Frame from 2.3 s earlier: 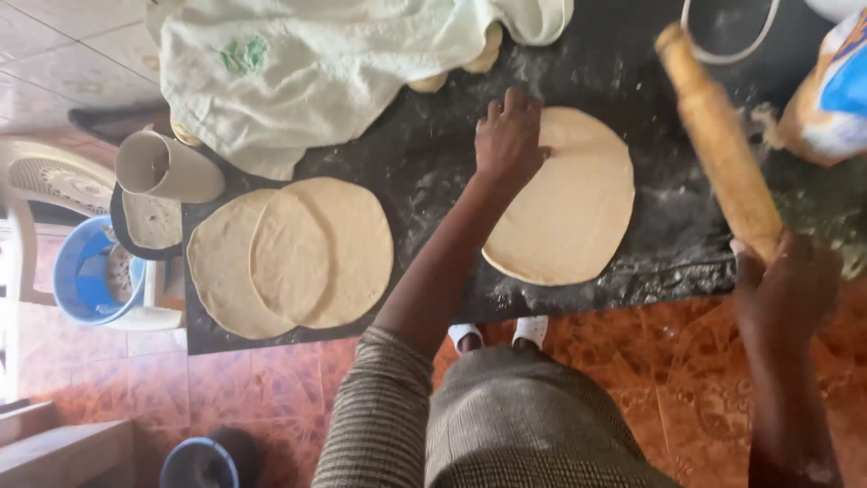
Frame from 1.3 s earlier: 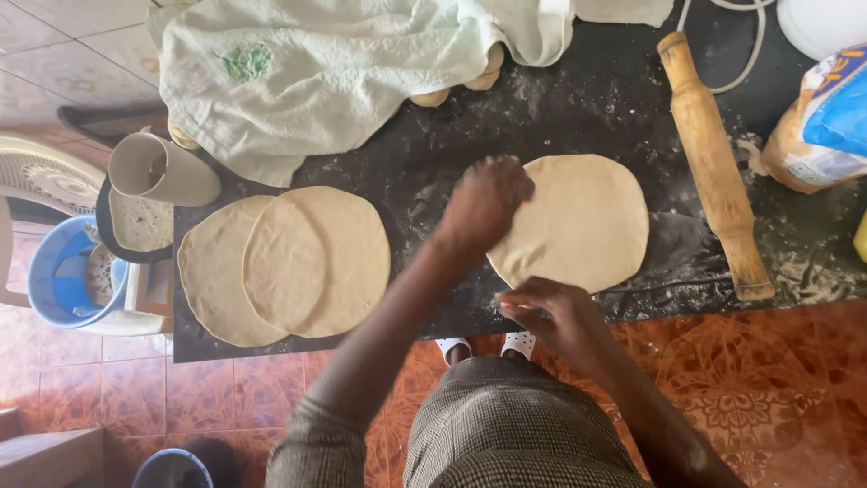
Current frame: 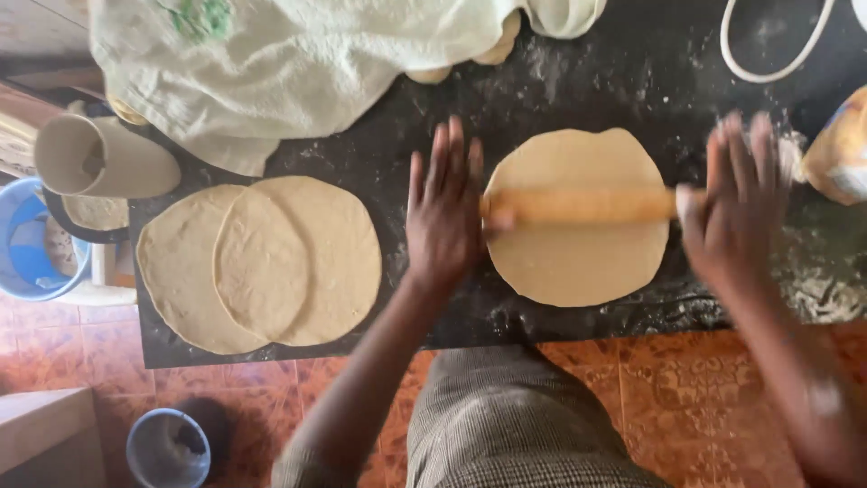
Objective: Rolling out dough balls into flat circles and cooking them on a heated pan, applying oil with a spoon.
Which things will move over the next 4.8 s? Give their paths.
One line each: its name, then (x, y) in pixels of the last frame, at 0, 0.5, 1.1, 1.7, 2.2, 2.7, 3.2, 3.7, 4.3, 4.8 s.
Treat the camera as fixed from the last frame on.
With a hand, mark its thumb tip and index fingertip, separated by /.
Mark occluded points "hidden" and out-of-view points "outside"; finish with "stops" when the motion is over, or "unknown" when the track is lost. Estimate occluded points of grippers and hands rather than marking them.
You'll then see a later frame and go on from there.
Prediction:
wooden rolling pin: (585, 205) (575, 134) (737, 201) (791, 214) (791, 214) (762, 194) (564, 316) (556, 311) (550, 293) (526, 268)
raw rolled dough circle: (576, 221) (576, 221) (575, 225) (582, 235) (655, 196) (553, 235) (551, 224) stops
left hand: (513, 220)/(465, 136) (499, 91)/(455, 32) (554, 166)/(529, 114) (633, 173)/(641, 165) (588, 148)/(585, 156) (502, 343)/(507, 281) (464, 322)/(452, 262) (477, 316)/(454, 248) (465, 270)/(442, 197) (457, 232)/(447, 151)

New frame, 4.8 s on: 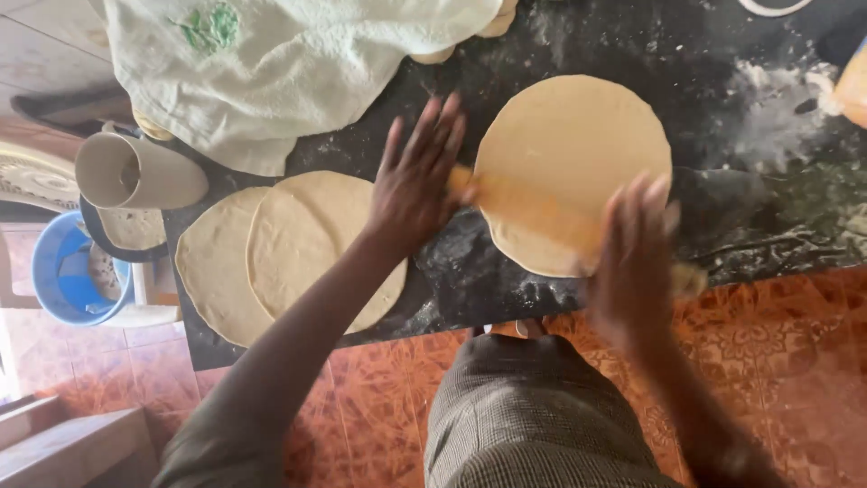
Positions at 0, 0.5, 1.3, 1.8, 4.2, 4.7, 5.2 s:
wooden rolling pin: (553, 220) (771, 168) outside outside hidden hidden hidden
raw rolled dough circle: (573, 171) (572, 179) (708, 104) (573, 176) (611, 126) stops
partly cooked flatbread: (131, 228) (131, 228) (131, 228) (131, 228) (131, 228) (85, 196) (127, 198)
left hand: (480, 200)/(462, 122) (556, 123)/(540, 69) (680, 71)/(715, 54) (589, 190)/(577, 127) (257, 419)/(217, 410) (144, 208)/(127, 204) (153, 204)/(140, 180)
right hand: (571, 252)/(619, 190) (772, 255)/(821, 225) (808, 144)/(809, 135) (619, 250)/(613, 236) unknown

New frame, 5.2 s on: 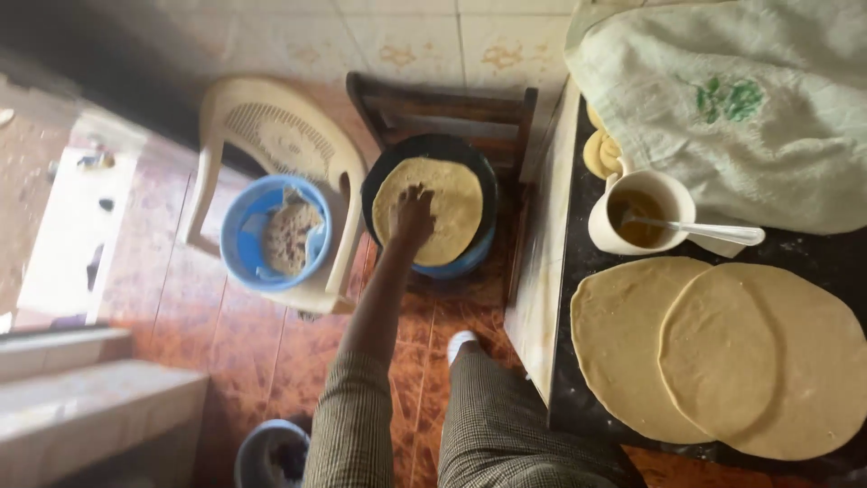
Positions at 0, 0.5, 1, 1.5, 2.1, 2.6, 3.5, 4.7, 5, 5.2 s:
partly cooked flatbread: (429, 210) (425, 193) (424, 199) (422, 204) (422, 204) (412, 190) (402, 178) (425, 198) (427, 192) (420, 198)
metal spoon: (691, 228) (692, 241) (685, 267) (681, 264) (684, 268) (687, 272) (428, 225) (500, 285) (492, 301) (493, 310)
left hand: (434, 220)/(433, 192) (427, 248)/(433, 228) (414, 276)/(426, 234) (408, 254)/(417, 242) (402, 247)/(411, 245) (381, 187)/(376, 191) (368, 173)/(380, 158) (420, 216)/(433, 200) (460, 200)/(442, 164) (436, 216)/(441, 173)
right hand: (829, 352)/outside (730, 221)/(694, 221) (698, 261)/(682, 264) (722, 307)/(692, 305) (726, 314)/(699, 312) (728, 324)/(705, 320) (411, 257)/(402, 242) (523, 334)/(517, 310) (520, 349)/(509, 326) (528, 360)/(514, 337)

